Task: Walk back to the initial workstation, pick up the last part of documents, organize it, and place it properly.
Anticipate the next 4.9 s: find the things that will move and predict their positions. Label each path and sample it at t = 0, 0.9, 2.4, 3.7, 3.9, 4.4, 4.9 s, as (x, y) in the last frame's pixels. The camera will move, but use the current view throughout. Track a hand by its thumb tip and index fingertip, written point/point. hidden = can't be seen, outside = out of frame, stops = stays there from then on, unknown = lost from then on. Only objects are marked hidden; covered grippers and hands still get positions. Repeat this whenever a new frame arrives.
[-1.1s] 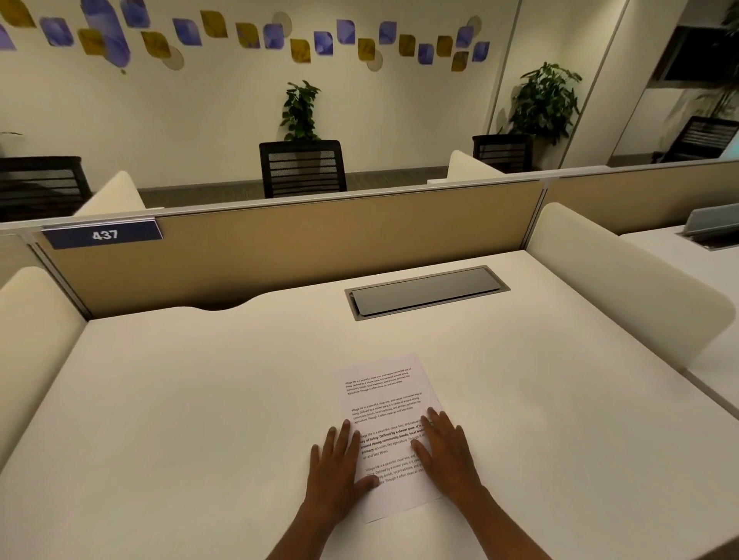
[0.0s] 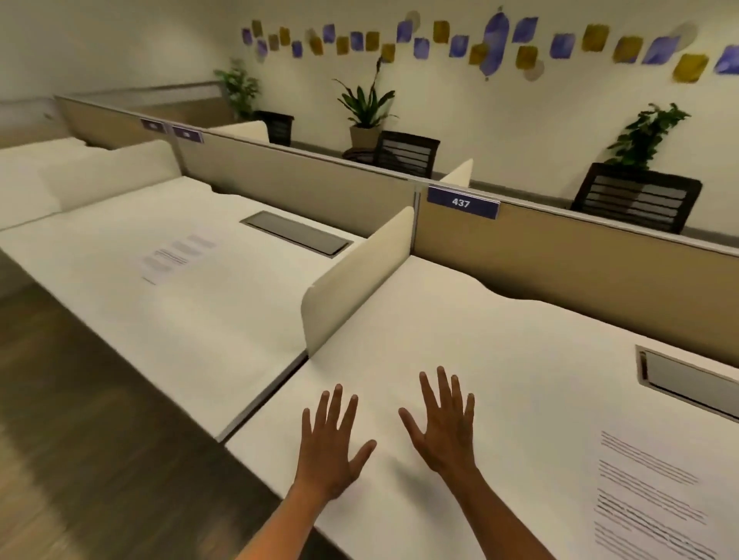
left hand: (372, 442)/(350, 402) outside outside outside outside outside outside
right hand: (405, 409)/(426, 376) outside outside outside outside outside outside

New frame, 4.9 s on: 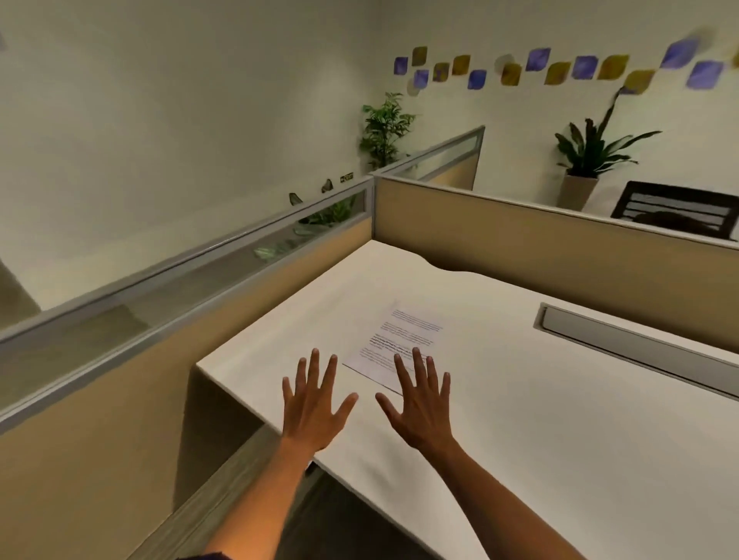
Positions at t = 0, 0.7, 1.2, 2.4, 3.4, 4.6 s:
printed white paper document: (396, 346) (396, 346) (400, 338) (411, 337) (506, 386) (500, 410)
left hand: (355, 393)/(331, 355) (372, 345)/(367, 326) (381, 344)/(375, 332) (388, 342)/(377, 322) (459, 374)/(458, 366) (463, 393)/(454, 382)
right hand: (380, 391)/(401, 355) (381, 350)/(419, 350) (389, 336)/(425, 340) (418, 332)/(440, 331) (539, 404)/(545, 406) (536, 435)/(565, 432)

